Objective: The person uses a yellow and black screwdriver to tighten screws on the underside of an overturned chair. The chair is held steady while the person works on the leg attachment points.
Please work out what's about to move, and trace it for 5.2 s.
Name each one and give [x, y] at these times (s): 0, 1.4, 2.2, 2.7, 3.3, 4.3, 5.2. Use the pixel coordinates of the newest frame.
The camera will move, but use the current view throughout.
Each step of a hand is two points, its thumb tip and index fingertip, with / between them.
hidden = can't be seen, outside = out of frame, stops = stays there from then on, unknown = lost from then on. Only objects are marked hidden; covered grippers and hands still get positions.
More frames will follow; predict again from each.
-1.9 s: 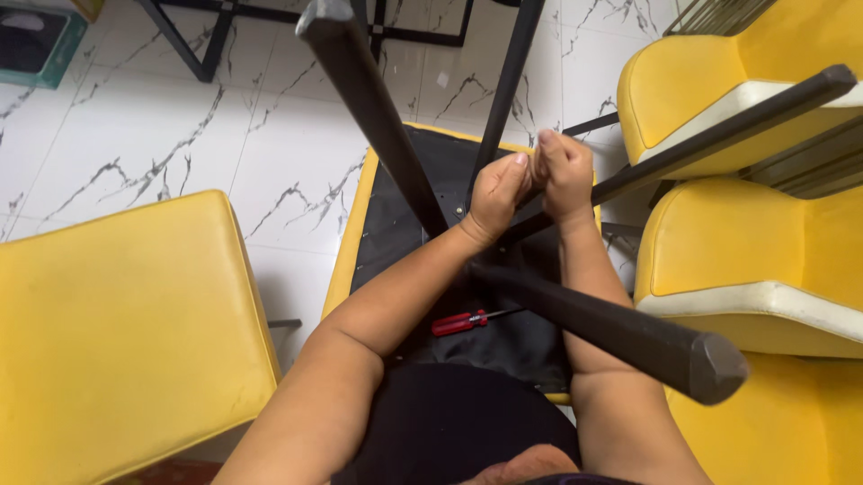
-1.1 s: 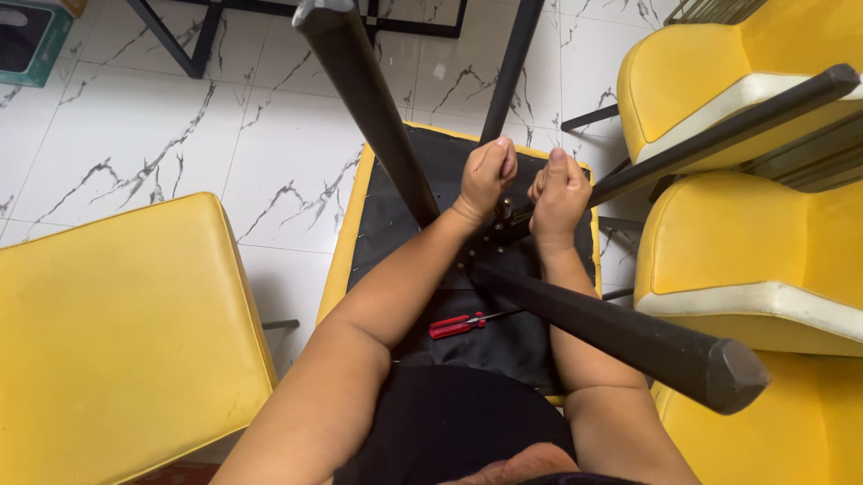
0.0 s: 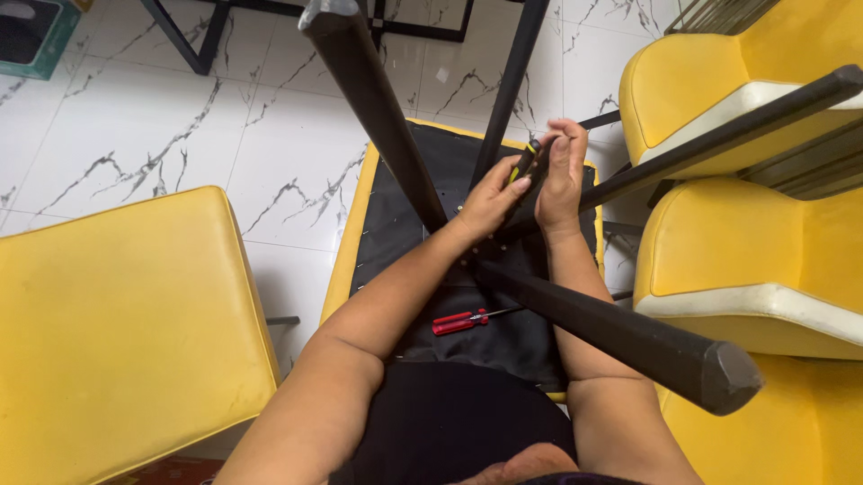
yellow and black pliers: [527, 170] [566, 214] [543, 214] [510, 210] [530, 208] [541, 205] [544, 208]
left hand: [525, 183]/[530, 163] [481, 241]/[492, 232] [476, 235]/[482, 226] [491, 230]/[498, 214] [512, 222]/[510, 207] [527, 219]/[526, 204] [530, 222]/[537, 200]
right hand: [559, 141]/[552, 134] [573, 214]/[566, 168] [552, 214]/[536, 176] [531, 217]/[515, 163] [563, 229]/[543, 183] [621, 183]/[607, 191] [622, 190]/[610, 197]

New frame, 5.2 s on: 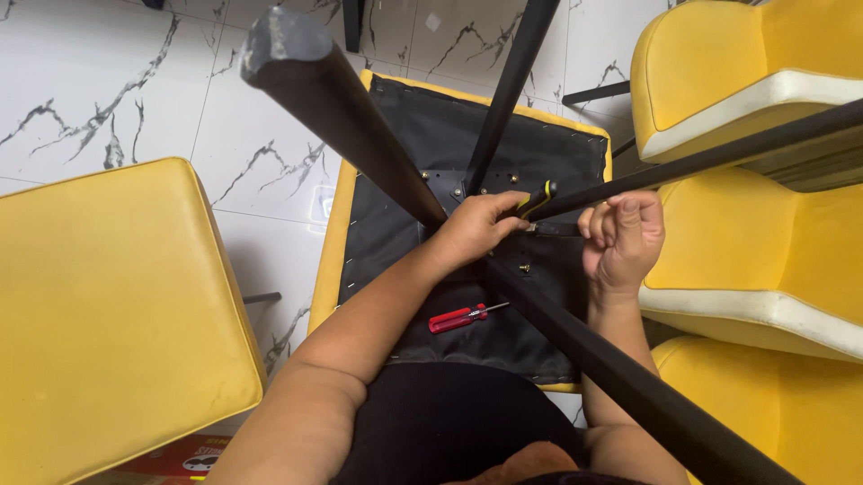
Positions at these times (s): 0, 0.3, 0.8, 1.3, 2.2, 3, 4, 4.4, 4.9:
yellow and black pliers: [542, 213] [547, 216] [542, 217] [543, 236] [539, 214] [534, 212] [546, 229] [538, 223] [536, 206]
left hand: [525, 226]/[533, 200] [525, 226]/[538, 200] [521, 227]/[528, 204] [538, 229]/[550, 201] [522, 232]/[530, 209] [514, 229]/[517, 217] [536, 229]/[549, 199] [521, 240]/[526, 220] [537, 206]/[533, 215]
right hand: [632, 202]/[617, 208] [600, 203]/[600, 198] [566, 217]/[554, 209] [571, 220]/[568, 207] [563, 182]/[560, 179] [566, 178]/[561, 177] [579, 225]/[579, 223] [570, 193]/[566, 190] [549, 178]/[548, 175]

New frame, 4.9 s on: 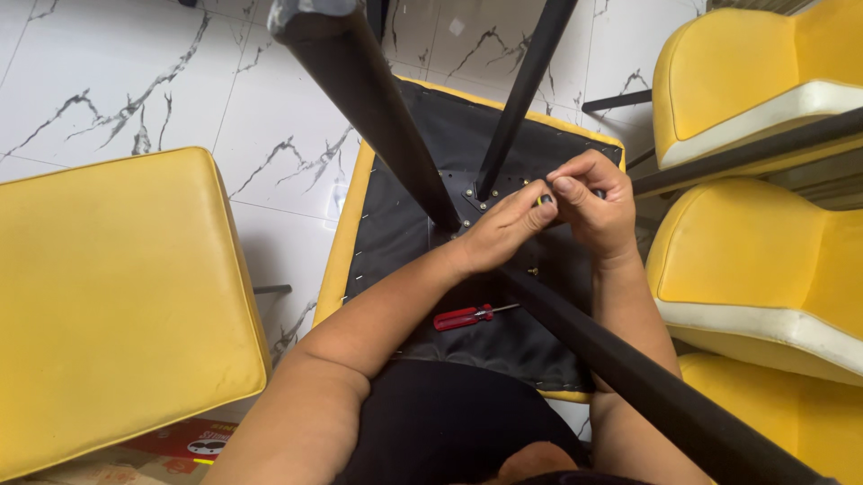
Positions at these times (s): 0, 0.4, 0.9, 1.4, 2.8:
yellow and black pliers: [547, 209] [553, 205] [552, 227] [557, 231] [559, 241]
left hand: [549, 208]/[545, 217] [547, 198]/[538, 223] [564, 189]/[544, 214] [583, 189]/[563, 214] [604, 193]/[578, 216]
right hand: [562, 181]/[562, 179] [573, 183]/[569, 182] [600, 211]/[597, 209] [620, 208]/[612, 209] [599, 230]/[592, 235]

